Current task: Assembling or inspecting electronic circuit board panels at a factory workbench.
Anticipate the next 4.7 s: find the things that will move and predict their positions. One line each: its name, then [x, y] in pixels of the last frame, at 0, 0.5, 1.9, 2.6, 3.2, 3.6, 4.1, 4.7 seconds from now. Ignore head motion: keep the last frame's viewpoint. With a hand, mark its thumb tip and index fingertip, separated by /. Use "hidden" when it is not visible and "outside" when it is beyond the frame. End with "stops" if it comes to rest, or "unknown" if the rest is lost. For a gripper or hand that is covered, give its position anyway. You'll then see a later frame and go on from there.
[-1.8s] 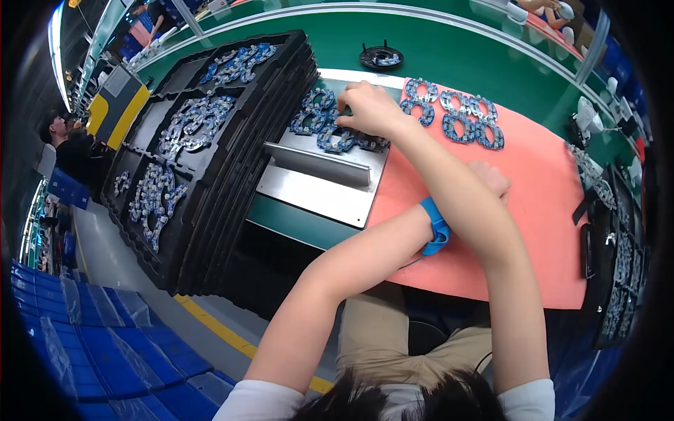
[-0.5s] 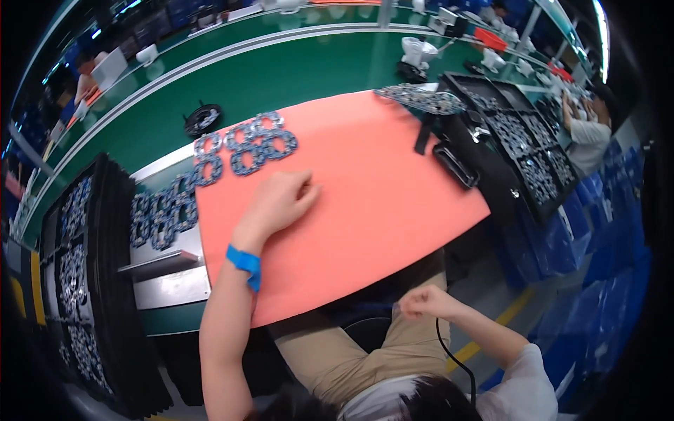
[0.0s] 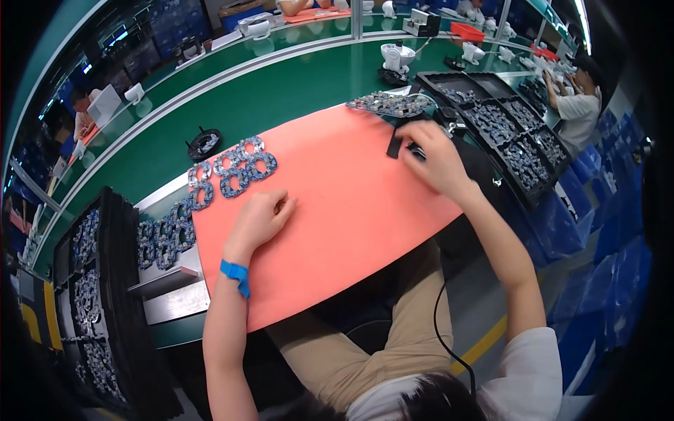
blue six-ring circuit board panel: [393, 104] [332, 81] [318, 226] [310, 233] [308, 225] [307, 224] [313, 220] [315, 224]
left hand: [294, 200]/[280, 208] [287, 181]/[295, 185] [260, 173]/[293, 176] [253, 176]/[286, 174] [255, 174]/[287, 177] [257, 175]/[285, 176] [251, 172]/[291, 172] [254, 173]/[291, 172]
right hand: [411, 153]/[405, 136] [378, 111]/[362, 101] [295, 183]/[295, 175] [281, 191]/[278, 182] [521, 167]/[531, 160] [537, 197]/[541, 187] [353, 173]/[345, 169] [306, 186]/[303, 180]

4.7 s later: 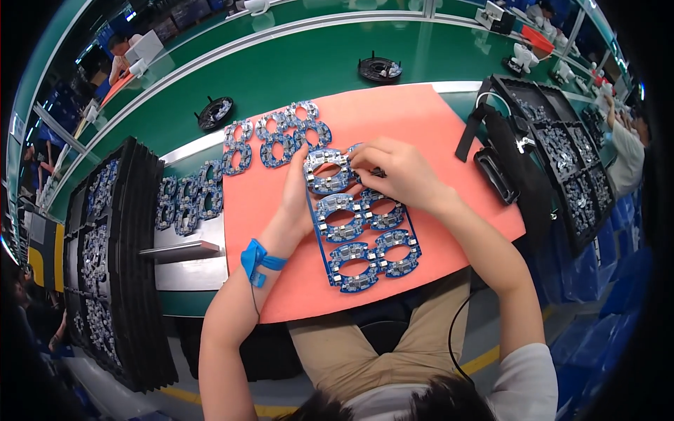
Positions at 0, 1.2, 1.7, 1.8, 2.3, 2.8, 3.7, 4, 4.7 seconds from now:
right hand: [363, 170]/[361, 163] [374, 156]/[369, 147] [393, 153]/[388, 146] [394, 157]/[390, 150] [382, 167]/[379, 161] [379, 165]/[374, 157] [325, 179]/[328, 169] [329, 175]/[329, 167] [336, 162]/[333, 155]

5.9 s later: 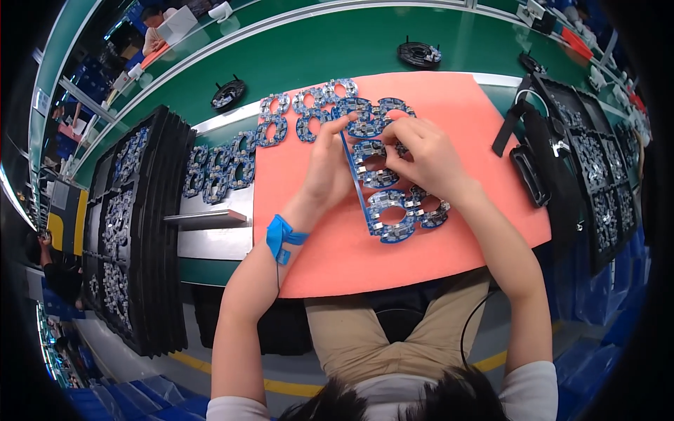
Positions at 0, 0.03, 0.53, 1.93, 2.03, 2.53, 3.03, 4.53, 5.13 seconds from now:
left hand: [344, 116]/[372, 120] [343, 119]/[371, 121] [337, 118]/[350, 122] [361, 177]/[365, 116] [361, 180]/[369, 115] [362, 178]/[362, 115] [359, 177]/[349, 117] [356, 175]/[359, 117] [357, 174]/[359, 114]
right hand: [388, 149]/[391, 143] [389, 149]/[390, 142] [371, 168]/[363, 158] [391, 163]/[390, 153] [393, 156]/[394, 145] [405, 154]/[404, 144] [415, 153]/[414, 145] [418, 146]/[417, 137] [424, 147]/[420, 139]

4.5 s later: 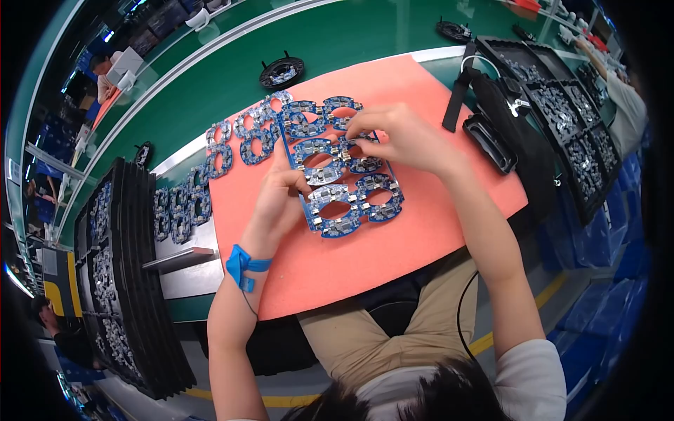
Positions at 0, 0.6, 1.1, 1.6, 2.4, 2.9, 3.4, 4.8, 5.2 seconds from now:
blue six-ring circuit board panel: [338, 159] [340, 157] [335, 157] [335, 156] [333, 150] [317, 145] [322, 133] [325, 130] [325, 128]
left hand: [304, 188]/[298, 128] [305, 187]/[298, 125] [302, 183]/[288, 123] [303, 184]/[294, 125] [303, 178]/[302, 124] [291, 168]/[295, 132] [299, 159]/[296, 119] [298, 151]/[294, 115] [300, 151]/[295, 114]
right hand: [361, 144]/[359, 135] [370, 143]/[364, 136] [379, 139]/[370, 132] [379, 144]/[376, 135] [364, 150]/[362, 144] [334, 178]/[329, 168] [324, 179]/[321, 169] [335, 184]/[334, 176] [346, 169]/[347, 161]

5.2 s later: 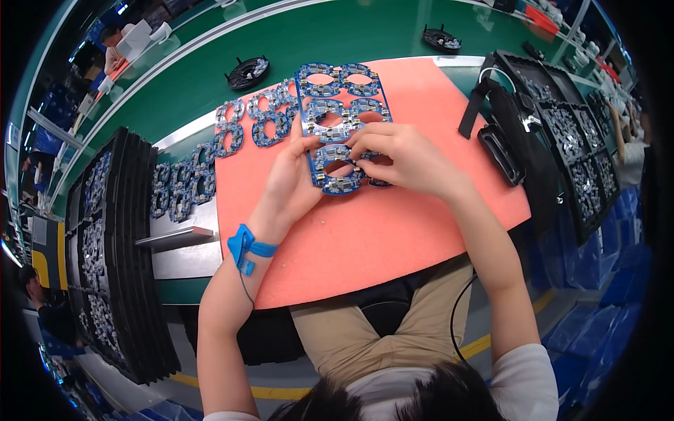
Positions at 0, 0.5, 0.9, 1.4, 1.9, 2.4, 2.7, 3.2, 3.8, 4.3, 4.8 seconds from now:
left hand: [316, 139]/[315, 101] [316, 136]/[318, 98] [315, 139]/[314, 101] [318, 138]/[320, 104] [313, 138]/[308, 101] [318, 142]/[316, 103] [321, 147]/[316, 103] [321, 154]/[314, 100] stops
right hand: [362, 163]/[364, 154] [362, 162]/[361, 152] [367, 168]/[368, 161] [380, 162]/[377, 152] [373, 172]/[375, 162] [385, 158]/[392, 147] [386, 160]/[392, 149] [406, 156]/[400, 143] [405, 161]/[402, 146] [402, 171]/[403, 158] [391, 177]/[392, 167]

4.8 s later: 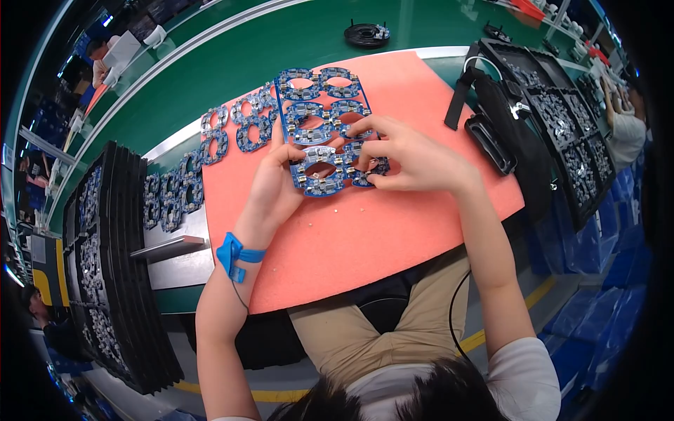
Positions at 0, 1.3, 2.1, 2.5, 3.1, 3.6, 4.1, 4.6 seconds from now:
blue six-ring circuit board panel: [329, 123] [325, 122] [326, 122] [326, 115] [321, 98] [338, 93] [343, 96] [327, 103]
left hand: [302, 156]/[293, 105] [300, 159]/[291, 106] [299, 155]/[295, 108] [293, 153]/[289, 109] [303, 143]/[291, 107] [327, 171]/[312, 110] [331, 157]/[320, 118] [306, 130]/[314, 121]
right hand: [374, 174]/[376, 164] [373, 148]/[369, 141] [373, 151]/[370, 154] [381, 139]/[372, 138] [391, 97]/[378, 85] [414, 82]/[398, 70] [398, 88]/[387, 75] [389, 110]/[388, 87]

